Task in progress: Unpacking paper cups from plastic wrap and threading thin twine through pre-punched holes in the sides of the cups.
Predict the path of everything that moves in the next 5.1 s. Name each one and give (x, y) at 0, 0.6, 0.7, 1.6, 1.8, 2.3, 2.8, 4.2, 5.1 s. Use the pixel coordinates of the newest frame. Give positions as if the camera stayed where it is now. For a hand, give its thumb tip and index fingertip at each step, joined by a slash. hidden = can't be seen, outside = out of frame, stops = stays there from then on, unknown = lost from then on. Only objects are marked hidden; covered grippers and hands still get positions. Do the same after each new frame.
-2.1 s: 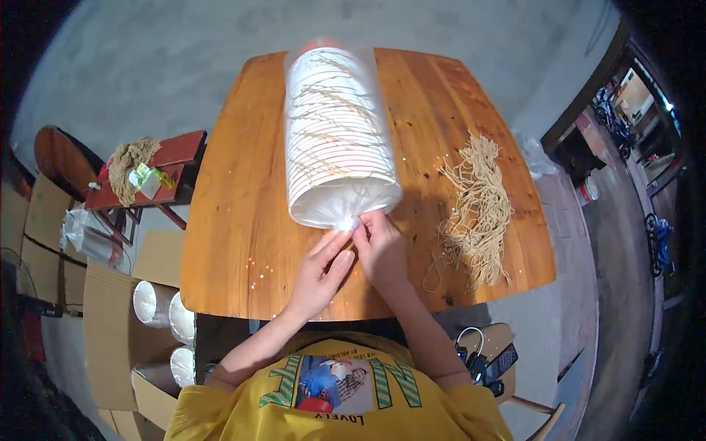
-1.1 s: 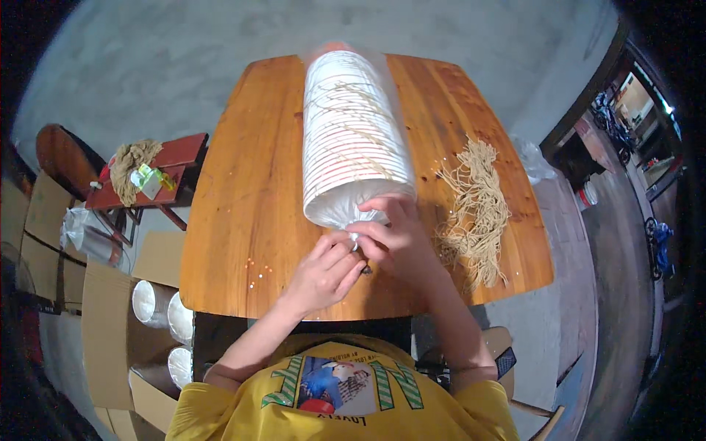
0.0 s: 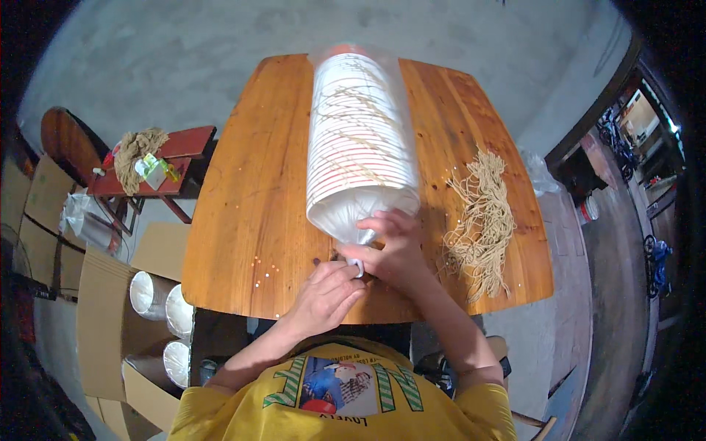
wrapped stack of cups with twine handles: (361, 141) (359, 145) (364, 147) (382, 154) (372, 154) (374, 156) (372, 153) (381, 156) (109, 227)
left hand: (358, 294)/(360, 285) (341, 278)/(357, 262) (332, 266)/(347, 252) (308, 204)/(276, 184) (290, 184)/(254, 151) (282, 188)/(268, 144) (253, 179)/(246, 151) (270, 185)/(255, 155) (129, 277)/(133, 255)
right hand: (358, 256)/(349, 251) (351, 255)/(343, 237) (350, 254)/(344, 233) (376, 244)/(380, 230) (375, 243)/(383, 226) (368, 237)/(379, 222) (358, 238)/(374, 225) (367, 242)/(379, 235) (392, 254)/(396, 241)

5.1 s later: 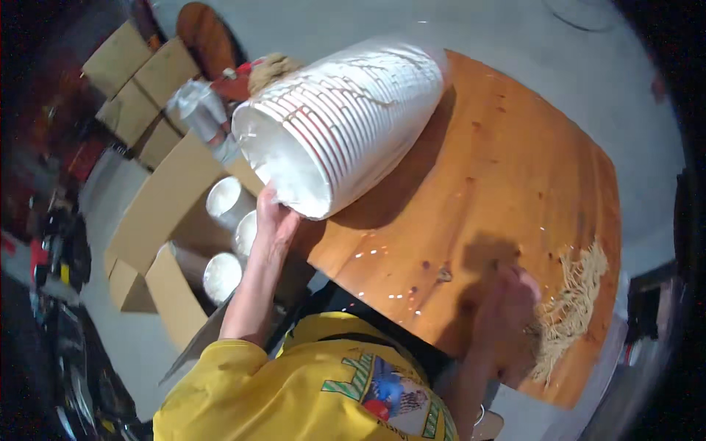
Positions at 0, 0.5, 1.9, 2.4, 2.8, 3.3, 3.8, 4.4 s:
wrapped stack of cups with twine handles: (340, 123) (214, 169) (221, 236) (219, 246) stops
tall stack of orange paper cups: hidden hidden (182, 239) (182, 239) (182, 239) (184, 256) (200, 285) (140, 217)
clear plastic sleeve: hidden hidden (182, 239) (182, 239) (182, 239) (184, 256) (200, 285) (140, 217)
cardboard box flap: (176, 295) (176, 295) (176, 295) (180, 279) (148, 285) (163, 270) (160, 279) (193, 281)
left hand: (275, 176)/(286, 163) (161, 244)/(168, 230) (213, 254)/(213, 251) (222, 292)/(210, 288) (164, 301)/(149, 292) (197, 269)/(188, 262) (182, 282)/(180, 286) (101, 242)/(101, 242)
right hand: (497, 281)/(502, 274) (508, 276)/(511, 266) (507, 265)/(508, 260) (520, 264)/(522, 259) (534, 274)/(537, 267) (534, 279)/(532, 275) (525, 274)/(521, 271) (517, 269)/(512, 268)

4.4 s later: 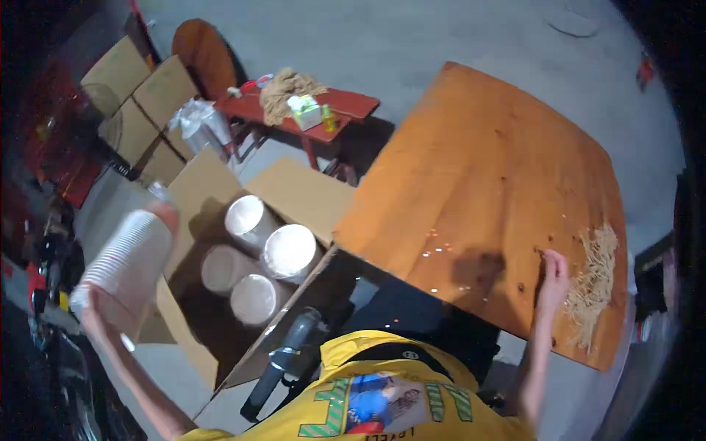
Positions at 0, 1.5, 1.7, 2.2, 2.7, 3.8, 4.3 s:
tall stack of orange paper cups: (127, 265) (535, 166) (533, 164) (536, 164) (546, 170) (539, 162) (531, 161)
clear plastic sleeve: (127, 265) (521, 164) (520, 163) (519, 170) (523, 180) (509, 173) (500, 178)
left hand: (94, 289)/(94, 287) (519, 242)/(522, 226) (518, 225)/(523, 203) (518, 253)/(514, 247) (527, 226)/(525, 218) (505, 237)/(508, 233) (469, 232)/(478, 217)
right hand: (551, 255)/(545, 254) (546, 281)/(548, 271) (546, 254)/(549, 246) (526, 248)/(527, 244) (517, 285)/(522, 288) (503, 277)/(510, 272) (534, 226)/(524, 226)

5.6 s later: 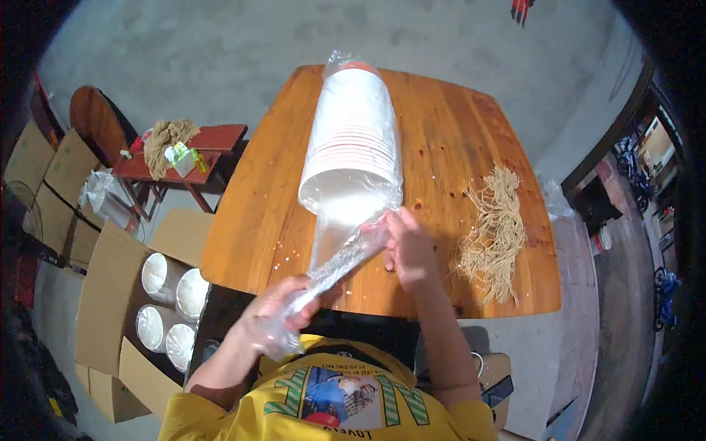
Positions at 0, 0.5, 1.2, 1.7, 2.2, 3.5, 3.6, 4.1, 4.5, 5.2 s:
tall stack of orange paper cups: (353, 143) (353, 143) (353, 143) (353, 143) (346, 138) (380, 55) (384, 54) (394, 112) (396, 111) (395, 125)
clear plastic sleeve: (351, 176) (353, 188) (351, 199) (360, 198) (344, 172) (373, 40) (379, 41) (404, 41) (406, 63) outside
left hand: (311, 280)/(320, 292) (296, 331)/(307, 332) (300, 317)/(319, 317) (207, 351)/(223, 327) (290, 143)/(308, 146) outside outside outside (338, 118)/(329, 71) unknown
right hand: (391, 212)/(381, 218) (405, 206)/(394, 208) (401, 214)/(391, 220) (441, 198)/(436, 192) (405, 154)/(393, 153) outside outside (488, 60)/(500, 27) (423, 157)/(453, 107) unknown

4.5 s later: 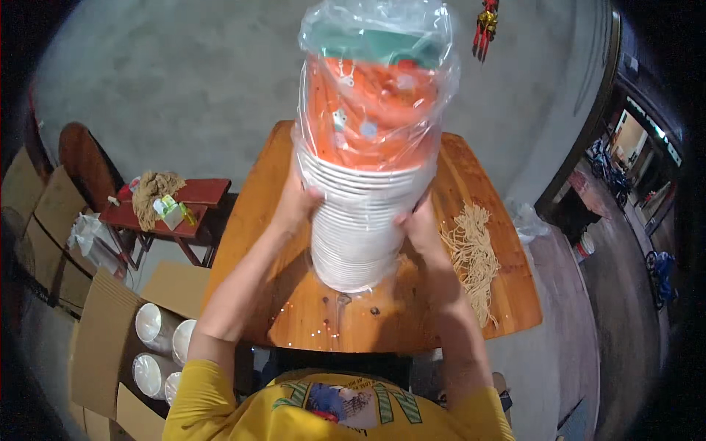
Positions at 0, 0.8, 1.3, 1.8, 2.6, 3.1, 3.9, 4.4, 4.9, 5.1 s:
tall stack of orange paper cups: (364, 176) (364, 187) (364, 187) (364, 187) (364, 187) (364, 187) (434, 133) (441, 128) (434, 157) (434, 157)
clear plastic sleeve: (370, 138) (350, 96) (258, 276) (191, 335) (190, 345) (190, 329) stops
short stack of orange paper cups: hidden hidden hidden hidden hidden hidden hidden hidden (461, 55) (448, 42)
left hand: (316, 191)/(304, 141) outside (270, 338)/(235, 306) (172, 350)/(171, 348) (201, 365)/(201, 366) (235, 267)/(223, 222) (409, 191)/(395, 149) (430, 129)/(411, 92) (444, 64)/(420, 24) (443, 32)/outside
right hand: (389, 215)/(414, 162) outside (264, 300)/(254, 292) (243, 360)/(232, 350) outside (383, 264)/(417, 206) (434, 190)/(455, 160) (449, 153)/(466, 128) (469, 93)/(490, 66) (459, 74)/(482, 44)

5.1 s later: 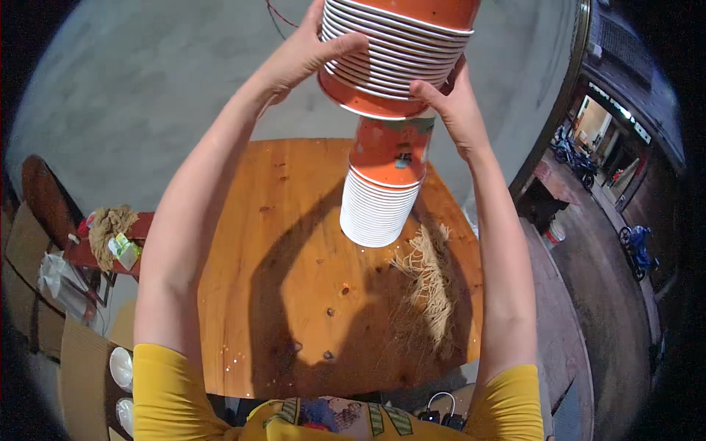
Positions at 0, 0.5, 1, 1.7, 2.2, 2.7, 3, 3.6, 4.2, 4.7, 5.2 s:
short stack of orange paper cups: (392, 46) (302, 188) (306, 193) (299, 200) stops
single orange paper cup: hidden hidden hidden (310, 109) (239, 218) (260, 270) (266, 276) stops
strand of twine: hidden hidden hidden hidden hidden hidden hidden (339, 340) (301, 348) (307, 346) (304, 355)
left hand: (387, 33)/outside (283, 237)/(257, 179) (279, 222)/(267, 184) (278, 144)/(255, 102) (201, 244)/(179, 182) (250, 319)/(284, 284) (274, 328)/(294, 302) (317, 357)/(322, 355) (307, 361)/(313, 359) (292, 347)/(304, 354) (298, 360)/(298, 366)
right hand: (411, 84)/(441, 44) (314, 245)/(341, 192) (322, 235)/(344, 205) (315, 160)/(359, 122) (386, 279)/(383, 262) (402, 345)/(397, 337) (396, 343)/(394, 337) (362, 332)/(362, 328) (309, 349)/(304, 348) (312, 341)/(306, 341) (309, 339)/(311, 329)

